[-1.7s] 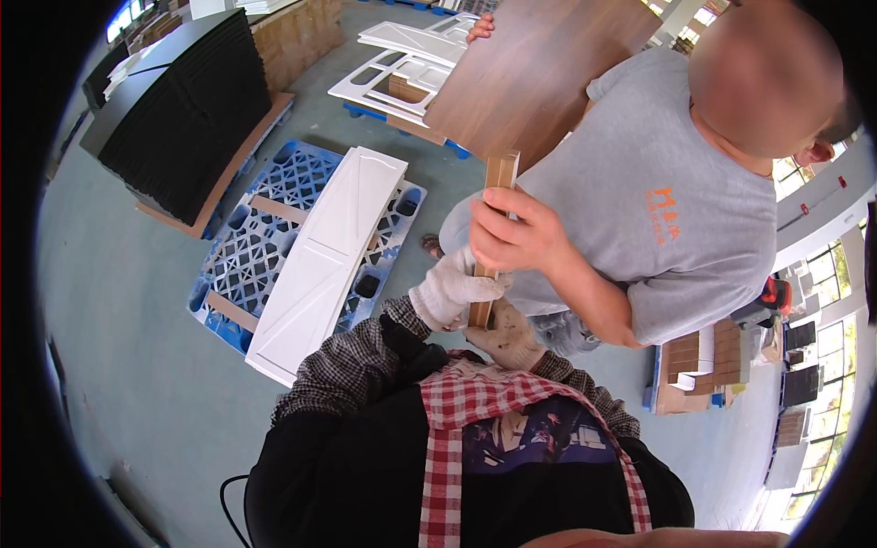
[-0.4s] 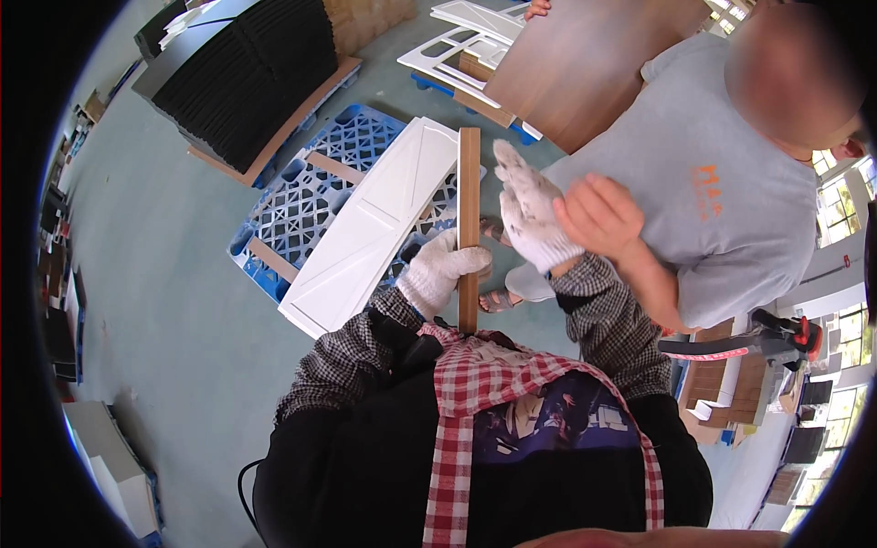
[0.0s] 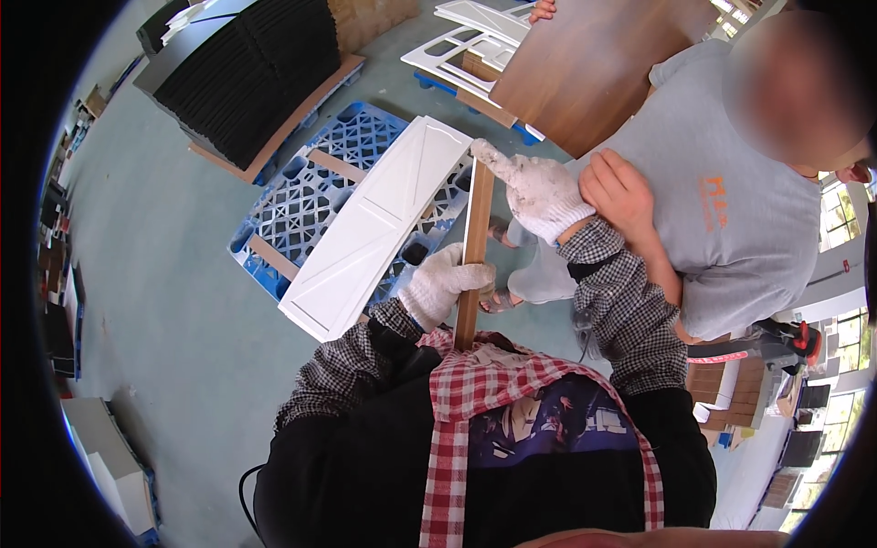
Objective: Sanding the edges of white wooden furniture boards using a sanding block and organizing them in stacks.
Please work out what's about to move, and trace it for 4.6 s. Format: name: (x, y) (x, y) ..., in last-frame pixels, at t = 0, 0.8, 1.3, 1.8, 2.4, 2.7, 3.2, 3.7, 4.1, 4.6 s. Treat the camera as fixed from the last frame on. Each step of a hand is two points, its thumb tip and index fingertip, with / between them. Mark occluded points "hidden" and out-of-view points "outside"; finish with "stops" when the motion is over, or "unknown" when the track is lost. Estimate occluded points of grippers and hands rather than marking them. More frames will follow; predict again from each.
white wooden strip with two holes and brown edges: (471, 247) (465, 239) (467, 214) (368, 235) stops
white wooden strip with two holes and brown edges: (480, 247) (473, 239) (477, 214) (372, 229) stops
left hand: (492, 277)/(489, 270) (491, 268)/(493, 259) (475, 251)/(482, 229) (486, 232)/(455, 198) (380, 329)/(380, 321) (391, 334)/(389, 336) (402, 342)/(413, 342) (397, 388)/(406, 386) (377, 420)/(382, 413) (359, 415)/(355, 412)
right hand: (518, 183)/(482, 146) (536, 202)/(522, 169) (514, 305)/(503, 279) (509, 312)/(497, 293) (534, 330)/(527, 327) (547, 365)/(540, 362) (523, 402)/(528, 389) (527, 430)/(530, 416) (527, 436)/(524, 432) (506, 427)/(506, 411)

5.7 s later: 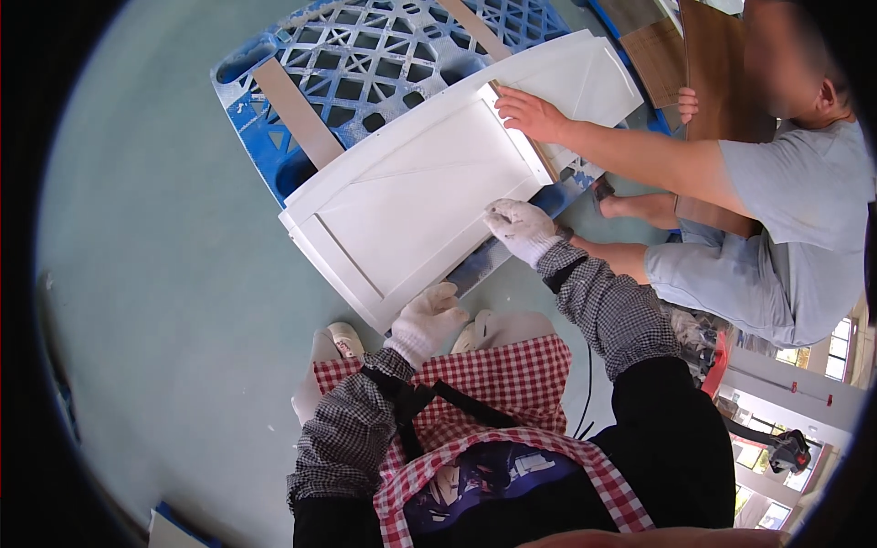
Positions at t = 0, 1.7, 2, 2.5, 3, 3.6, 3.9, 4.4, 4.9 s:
white wooden strip with two holes and brown edges: (519, 140) (504, 130) (515, 129) (510, 134) stops
left hand: (464, 313)/(450, 290) (488, 339)/(485, 317) (491, 339)/(489, 316) (487, 335)/(484, 313) (476, 319)/(476, 302) (470, 311)/(468, 296) stops
right hand: (489, 219)/(490, 211) (469, 116)/(470, 103) (486, 111)/(506, 100) (476, 174)/(479, 157) (452, 245)/(459, 238) (452, 240)/(465, 236) (454, 243)/(463, 240) (451, 245)/(460, 240) (455, 242)/(468, 240)

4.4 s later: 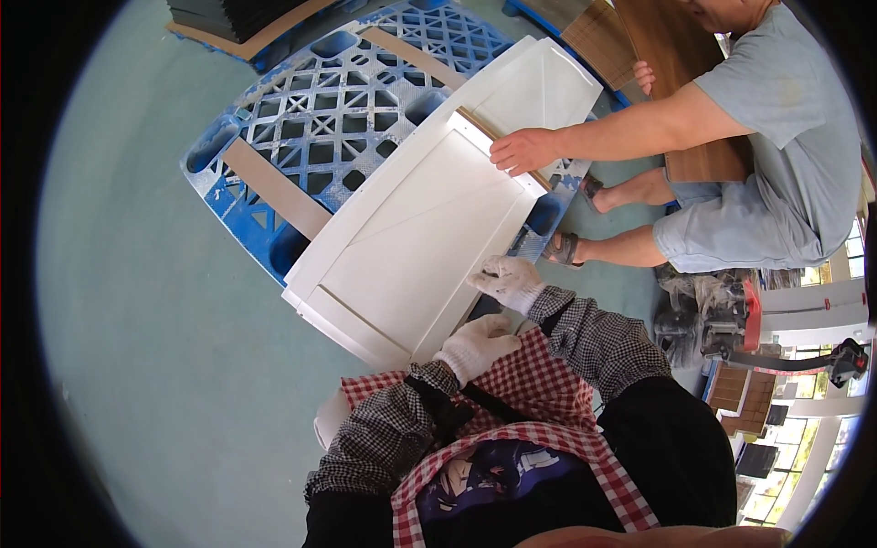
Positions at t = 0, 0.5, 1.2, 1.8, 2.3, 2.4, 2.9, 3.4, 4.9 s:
white wooden strip with two holes and brown edges: (499, 149) (499, 149) (499, 149) (499, 149) (499, 149) (499, 149) (486, 148) (434, 212) (496, 162)
white wooden strip with two holes and brown edges: (506, 142) (506, 142) (506, 142) (506, 142) (506, 142) (506, 142) (506, 142) (506, 142) (534, 181)
left hand: (513, 341)/(505, 323) (514, 342)/(505, 324) (518, 342)/(505, 325) (516, 342)/(505, 322) (515, 341)/(504, 325) (513, 342)/(503, 325) (513, 343)/(499, 326) (456, 261)/(442, 243) (506, 200)/(505, 195)
right hand: (473, 281)/(479, 274) (475, 277)/(486, 272) (475, 274)/(482, 272) (474, 276)/(482, 273) (475, 276)/(483, 273) (474, 273)/(480, 270) (515, 184)/(528, 172) (470, 255)/(459, 253) (509, 173)/(507, 149)

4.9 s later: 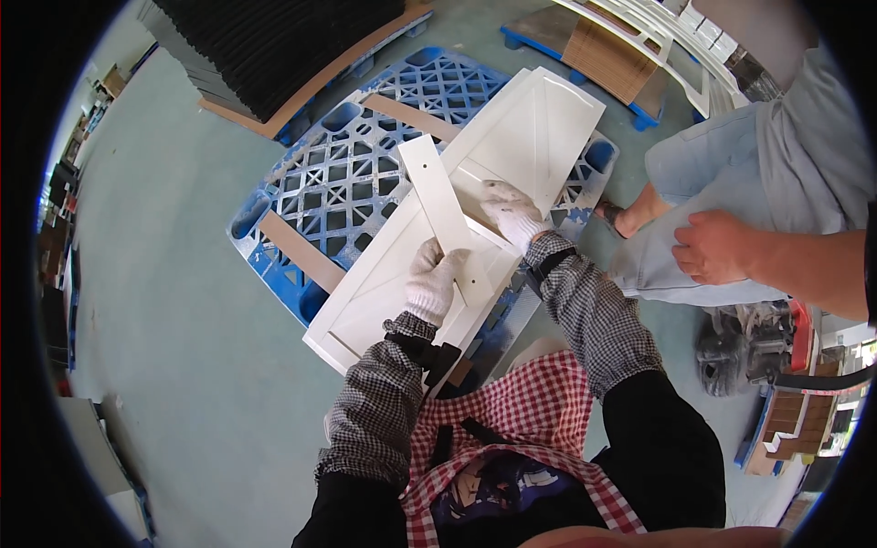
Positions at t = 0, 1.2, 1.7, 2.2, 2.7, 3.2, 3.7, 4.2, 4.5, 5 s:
white wooden strip with two holes and brown edges: (445, 219) (485, 2) (784, 35) hidden hidden hidden hidden hidden hidden hidden
white wooden strip with two holes and brown edges: (486, 230) (730, 498) hidden hidden hidden hidden hidden hidden hidden hidden
left hand: (462, 252)/(464, 247) (538, 56)/(517, 53) (807, 196)/(779, 172) unknown
right hand: (484, 222)/(483, 198) (685, 500)/(674, 481) (774, 525)/(749, 509) unknown

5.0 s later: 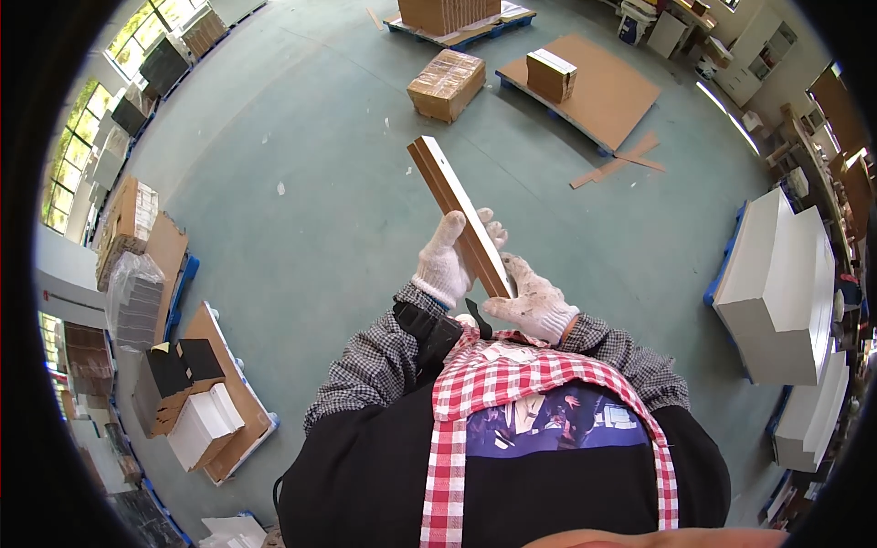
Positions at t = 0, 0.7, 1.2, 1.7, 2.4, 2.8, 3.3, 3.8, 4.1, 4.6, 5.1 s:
white wooden strip with two holes and brown edges: (469, 215) (489, 49) outside outside outside outside outside outside outside outside outside
white wooden strip with two holes and brown edges: (456, 221) (481, 51) outside outside outside outside outside outside outside outside outside
left hand: (452, 211)/(475, 207) (475, 34)/(496, 33) outside outside outside outside outside outside outside outside outside
right hand: (486, 306)/(504, 262) (511, 74)/(506, 86) outside/(495, 14) outside outside outside outside outside outside outside outside

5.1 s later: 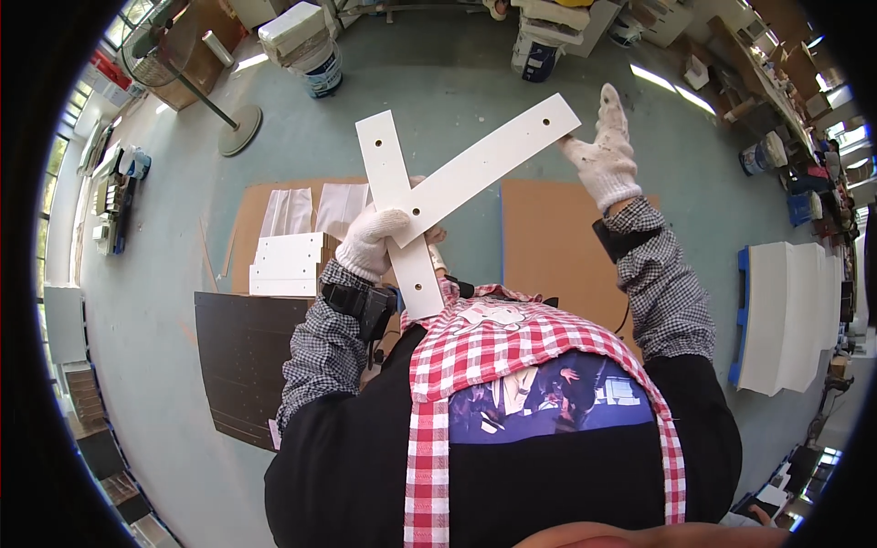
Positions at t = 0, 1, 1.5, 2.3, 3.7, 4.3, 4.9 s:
white wooden strip with two holes and brown edges: (482, 163) (340, 232) (340, 270) (309, 324) (276, 303) (277, 292) (286, 320)
white wooden strip with two holes and brown edges: (397, 212) (329, 258) (330, 294) (312, 326) (279, 307) (280, 296) (289, 322)
left hand: (406, 215)/(427, 186) (296, 258)/(313, 226) (316, 305)/(313, 270) (284, 339)/(285, 312) (356, 362)/(342, 353) (337, 404)/(342, 407) (507, 399)/(511, 398)
right hand: (574, 130)/(608, 91) (333, 220)/(317, 211) (333, 263)/(322, 260) (289, 313)/(285, 309) (284, 301)/(287, 298) (284, 290)/(287, 289) (291, 328)/(292, 325)

